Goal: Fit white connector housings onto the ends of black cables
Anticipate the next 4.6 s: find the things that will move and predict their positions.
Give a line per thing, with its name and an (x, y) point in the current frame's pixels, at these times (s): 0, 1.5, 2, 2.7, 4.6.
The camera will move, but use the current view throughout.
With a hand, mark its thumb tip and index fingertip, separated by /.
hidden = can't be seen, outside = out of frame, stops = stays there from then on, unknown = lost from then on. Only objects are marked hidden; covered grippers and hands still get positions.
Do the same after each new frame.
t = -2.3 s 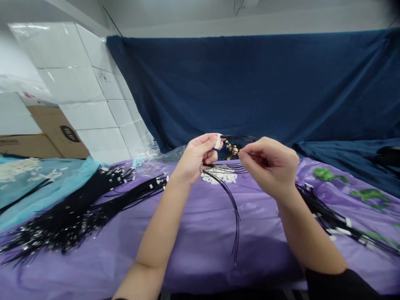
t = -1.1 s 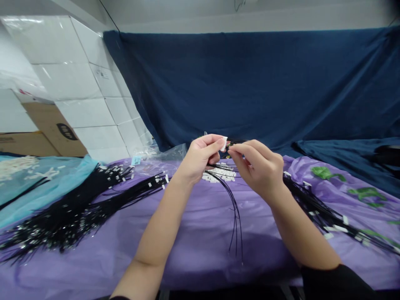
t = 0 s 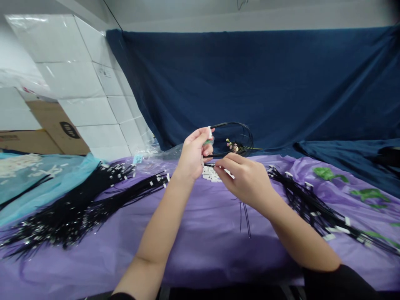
black cable bundle with white connectors: (230, 154) (230, 167) (227, 172) (228, 174) (221, 159)
left hand: (212, 127)/(214, 130) (215, 130)/(213, 136) (225, 135)/(226, 135) (229, 137)/(230, 136) (211, 125)/(210, 128)
right hand: (218, 167)/(217, 169) (301, 126)/(302, 125) (240, 149)/(236, 152) (239, 149)/(237, 154) unknown

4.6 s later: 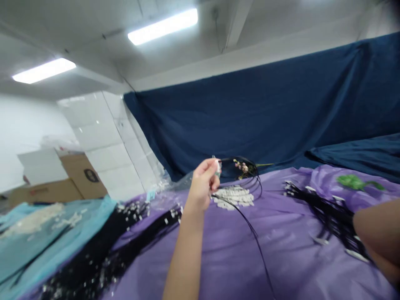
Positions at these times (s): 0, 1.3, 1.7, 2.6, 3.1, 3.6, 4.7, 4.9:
black cable bundle with white connectors: (235, 193) (230, 196) (231, 199) (228, 197) (252, 212) (258, 223) (254, 229) (254, 229)
left hand: (219, 162)/(219, 163) (208, 162)/(212, 162) (208, 161)/(215, 164) (214, 166)/(220, 167) (232, 183)/(230, 184) (236, 188)/(234, 190) (251, 199)/(249, 201) (251, 199)/(249, 201)

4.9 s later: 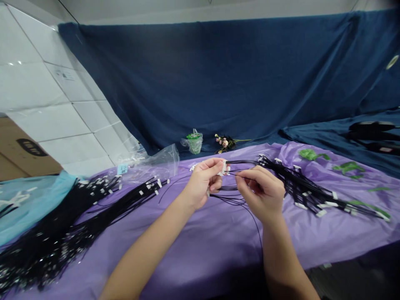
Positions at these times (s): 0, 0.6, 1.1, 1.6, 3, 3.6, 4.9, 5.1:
black cable bundle with white connectors: (228, 192) (227, 191) (226, 190) (222, 179) (229, 185) (230, 193) stops
left hand: (227, 163)/(226, 166) (230, 164)/(227, 167) (221, 160)/(218, 164) (203, 153)/(205, 156) (215, 159)/(211, 162) (226, 165)/(226, 166) (231, 170)/(228, 172) (226, 164)/(224, 166)
right hand: (238, 178)/(236, 178) (236, 177)/(233, 179) (239, 176)/(238, 172) (223, 191)/(220, 185) (314, 164)/(311, 162) (237, 179)/(235, 182) (232, 177)/(232, 185) (235, 176)/(233, 177)

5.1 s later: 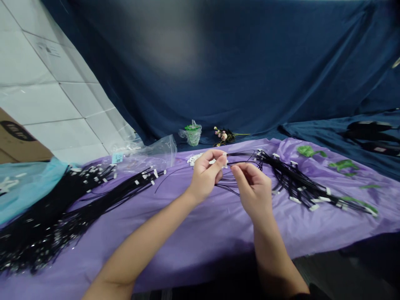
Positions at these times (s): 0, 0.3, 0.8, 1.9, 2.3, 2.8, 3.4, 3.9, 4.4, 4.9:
black cable bundle with white connectors: (227, 182) (222, 167) (213, 166) (226, 176) (227, 186) (227, 189) (225, 188) (226, 191) (220, 171) (224, 174)
left hand: (226, 155)/(224, 158) (197, 136)/(198, 139) (190, 136)/(194, 139) (209, 146)/(207, 148) (227, 158)/(226, 161) (229, 160)/(227, 164) (229, 161)/(225, 166) (231, 165)/(225, 171) (199, 142)/(201, 145) (206, 146)/(205, 149)
right hand: (236, 168)/(233, 169) (252, 172)/(250, 170) (223, 194)/(225, 204) (302, 204)/(321, 180) (241, 176)/(241, 177) (242, 178)/(242, 182) (238, 177)/(235, 177) (229, 178)/(228, 181) (229, 201)/(222, 192) (312, 179)/(304, 173)

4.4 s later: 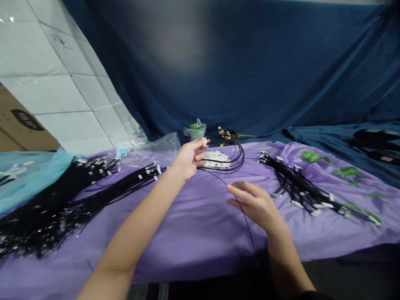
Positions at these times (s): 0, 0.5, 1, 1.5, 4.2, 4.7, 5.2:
black cable bundle with white connectors: (226, 169) (231, 172) (241, 183) (239, 181) (300, 180) (321, 180) (321, 180)
black cable bundle with white connectors: hidden hidden hidden hidden (97, 196) (131, 185) (172, 171)
left hand: (207, 139)/(209, 142) (214, 143)/(212, 147) (237, 156)/(233, 158) (237, 158)/(235, 159) (154, 172)/(150, 169) unknown
right hand: (233, 199)/(227, 190) (320, 181)/(312, 175) (244, 175)/(245, 177) (242, 175)/(243, 178) (259, 161)/(275, 157) (263, 153)/(270, 146) (249, 150)/(249, 148)

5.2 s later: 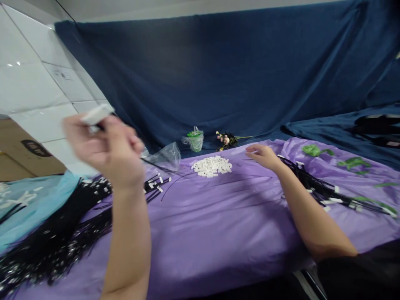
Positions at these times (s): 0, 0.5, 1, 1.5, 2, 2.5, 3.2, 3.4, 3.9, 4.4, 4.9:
black cable bundle with white connectors: (170, 186) (214, 165) (151, 170) (207, 182) (226, 193) (223, 193) (221, 193) (218, 196) (209, 199) (205, 205) (200, 207)
small white connector housing: hidden hidden hidden hidden hidden (226, 165) (221, 140) (214, 146) (206, 143) (204, 145) (206, 148)
right hand: (246, 153)/(246, 152) (226, 171)/(217, 163) (250, 191)/(242, 189) (224, 173)/(224, 171) (223, 172)/(223, 167) (224, 171)/(223, 167) (217, 147)/(219, 135) (208, 155)/(214, 142) (202, 169)/(210, 153) (199, 183)/(201, 186) (199, 180)/(203, 185)

